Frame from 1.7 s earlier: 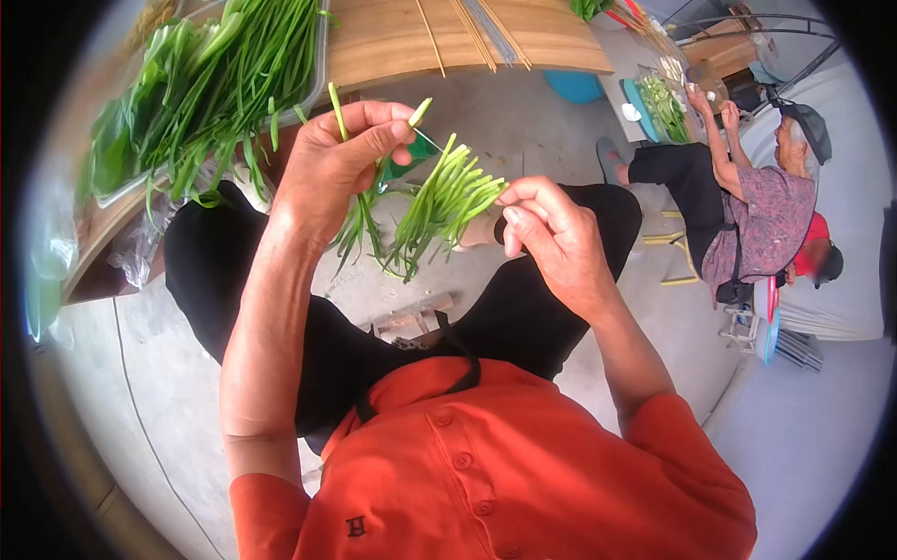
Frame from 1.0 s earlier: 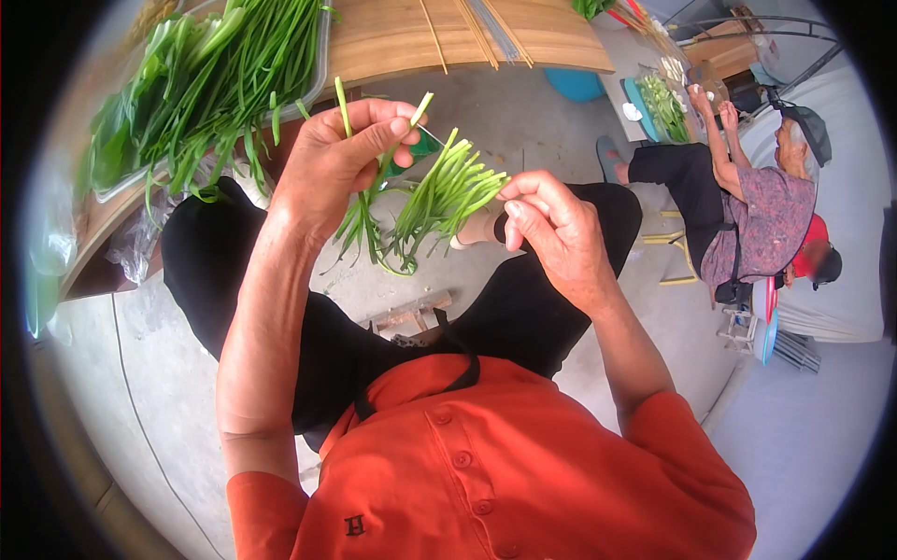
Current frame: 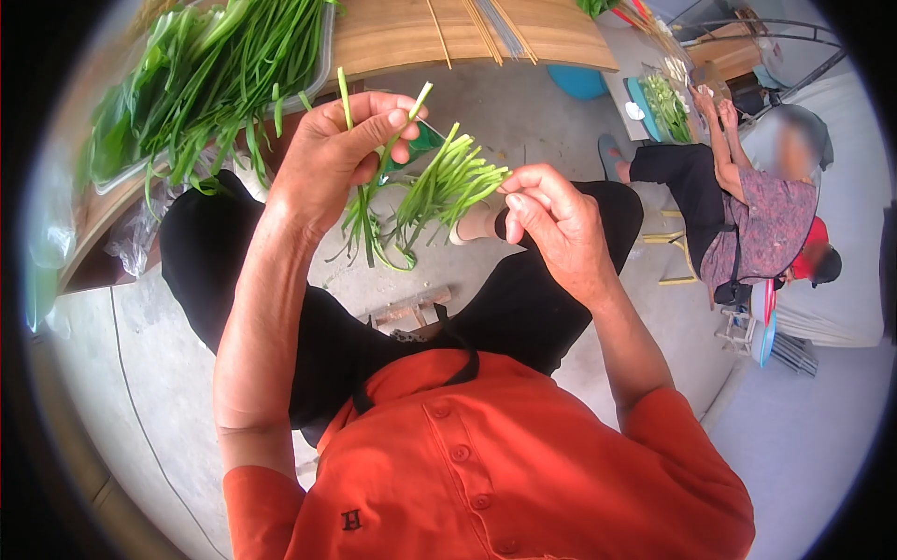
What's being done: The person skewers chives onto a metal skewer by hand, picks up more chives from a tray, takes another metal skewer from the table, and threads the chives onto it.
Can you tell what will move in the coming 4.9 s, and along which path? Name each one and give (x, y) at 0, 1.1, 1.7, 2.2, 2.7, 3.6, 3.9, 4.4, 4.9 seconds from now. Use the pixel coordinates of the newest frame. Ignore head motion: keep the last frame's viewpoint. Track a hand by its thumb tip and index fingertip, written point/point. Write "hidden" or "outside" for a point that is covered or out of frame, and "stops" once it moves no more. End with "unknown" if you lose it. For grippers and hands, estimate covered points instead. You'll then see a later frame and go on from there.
metal skewer threaded with chives: (453, 181) (439, 178) (482, 131) (511, 113) (475, 154) (443, 154) stops
a few chive stalks: hidden (381, 170) (422, 144) (464, 194) (369, 116) (362, 117) (364, 118) (365, 123) (363, 129)
right hand: (517, 201)/(511, 195) (507, 188)/(497, 186) (499, 181)/(491, 178) (535, 158)/(521, 168) (549, 188)/(540, 173) unknown

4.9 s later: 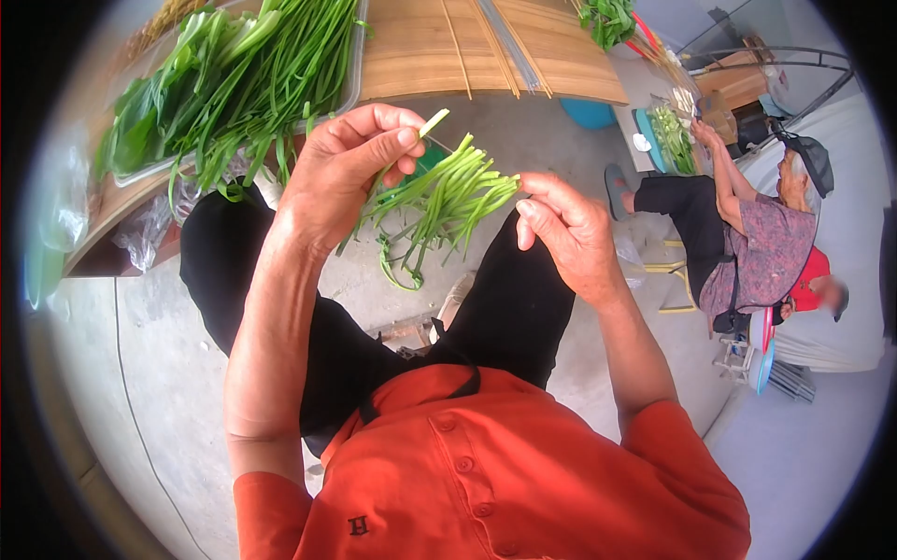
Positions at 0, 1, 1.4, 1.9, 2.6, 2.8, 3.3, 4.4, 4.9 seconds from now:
metal skewer threaded with chives: (461, 186) (453, 202) (478, 183) (489, 182) (523, 158) (520, 161) (513, 167) (486, 55) (534, 5)
a few chive stalks: (397, 160) (405, 192) hidden hidden hidden hidden hidden hidden hidden
left hand: (413, 130)/(423, 128) (421, 161)/(427, 160) (449, 163)/(461, 132) (489, 132)/(494, 119) (494, 88)/(493, 81) (498, 98)/(497, 84) (547, 107)/(537, 75) (485, 36)/(498, 26) (507, 234)/(523, 164)
right hand: (524, 206)/(511, 187) (516, 207)/(501, 191) (538, 184)/(518, 176) (578, 153)/(569, 157) (621, 137)/(610, 141) (616, 138)/(604, 142) (610, 124)/(598, 127) (654, 58)/(625, 58) (753, 42)/(721, 42)

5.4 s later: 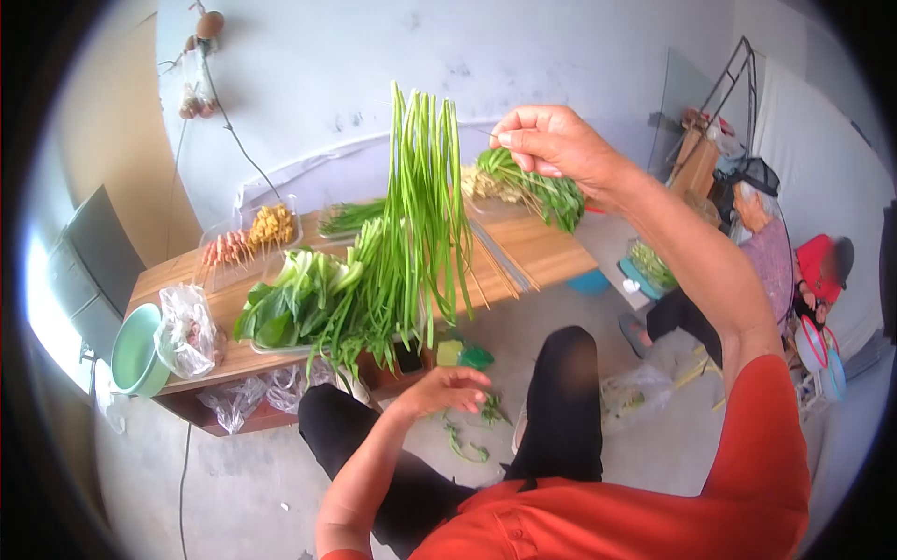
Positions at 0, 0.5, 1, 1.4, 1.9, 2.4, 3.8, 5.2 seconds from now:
metal skewer threaded with chives: (426, 175) (385, 145) (474, 285) (531, 310) (507, 315) (479, 307) (468, 298) (470, 306)
left hand: (481, 396)/(487, 386) (404, 314)/(411, 312) (437, 236)/(435, 222) (504, 269)/(505, 262) (485, 280)/(487, 274) (459, 277)/(461, 274) (448, 276)/(451, 276) (459, 283)/(461, 286)
right hand: (503, 141)/(496, 149) (466, 125)/(462, 136) (563, 252)/(555, 258) (570, 283)/(565, 285) (525, 297)/(523, 285) (483, 290)/(489, 285) (479, 287)/(483, 284) (471, 288)/(473, 287)

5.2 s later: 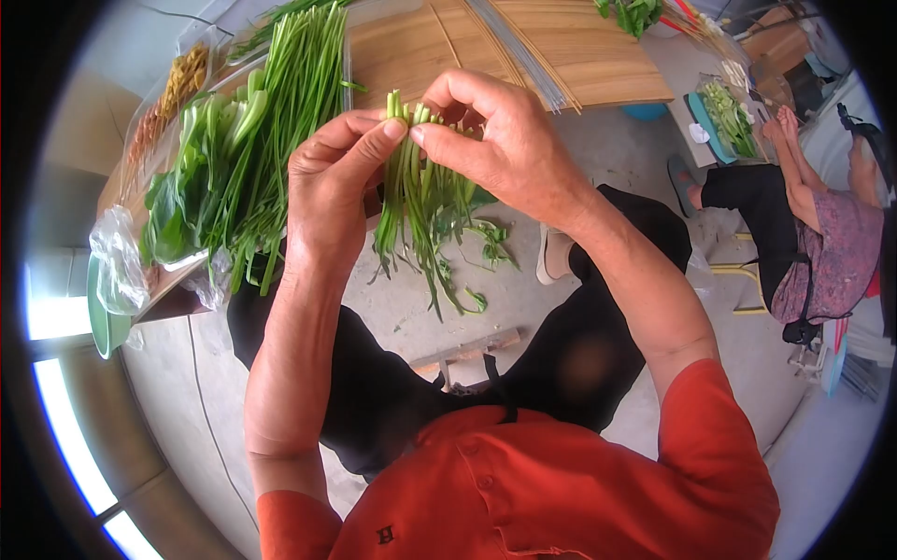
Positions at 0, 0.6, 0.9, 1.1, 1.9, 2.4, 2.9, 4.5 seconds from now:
metal skewer threaded with chives: (421, 175) (416, 166) (424, 173) (422, 172) (424, 184) (425, 186) (485, 175) (491, 166)
left hand: (392, 121)/(399, 127) (376, 120)/(382, 122) (387, 132)/(392, 128) (393, 138)/(397, 133) (416, 144)/(419, 138) (416, 162)/(418, 156) (284, 85)/(295, 81) (280, 61)/(261, 59)
right hand: (421, 134)/(430, 127) (448, 147)/(443, 135) (447, 143)/(454, 139) (450, 145)/(454, 144) (452, 150)/(461, 145) (472, 175)/(477, 167) (543, 160)/(544, 168) (545, 159)/(546, 166)

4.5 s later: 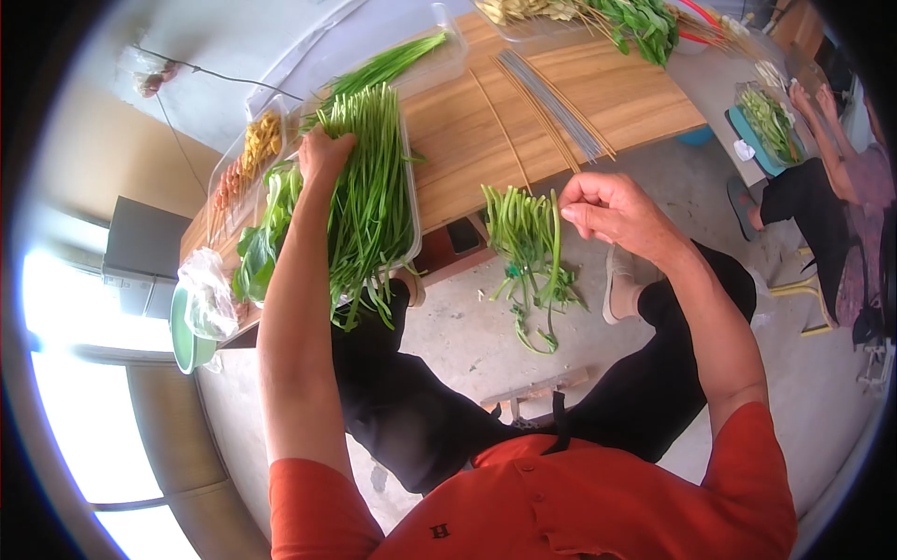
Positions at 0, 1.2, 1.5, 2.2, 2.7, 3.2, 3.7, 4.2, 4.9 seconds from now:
metal skewer threaded with chives: (523, 225) hidden hidden (531, 224) (521, 227) (516, 229) (521, 227) (526, 224) (502, 261)
handful of chives: hidden hidden hidden hidden hidden hidden hidden (325, 133) (248, 162)
left hand: (347, 136)/(330, 134) (338, 134)/(333, 128) (313, 121)/(311, 119) (311, 189)/(310, 167) (315, 157)/(322, 143) (330, 147)/(328, 133) (361, 145)/(321, 123) (339, 135)/(332, 138) (150, 102)/(173, 97)

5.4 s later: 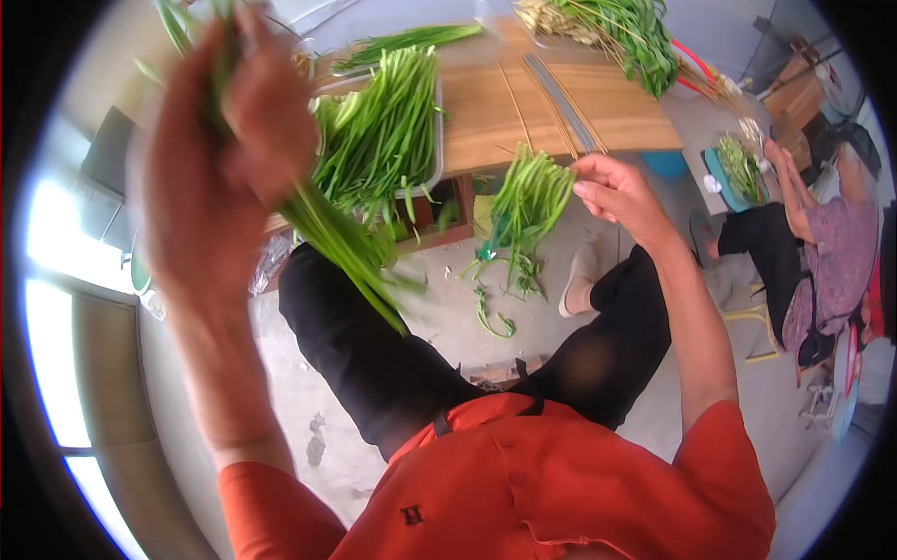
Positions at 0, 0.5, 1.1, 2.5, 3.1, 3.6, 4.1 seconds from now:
metal skewer threaded with chives: (533, 190) (526, 205) (528, 226) stops
handful of chives: (294, 196) (464, 249) (471, 242) (469, 247) stops
left hand: (215, 32)/(266, 23) (471, 199)/(487, 200) (479, 197)/(482, 199) stops
right hand: (578, 185)/(570, 181) (565, 201)/(559, 204) (559, 225)/(556, 228) stops

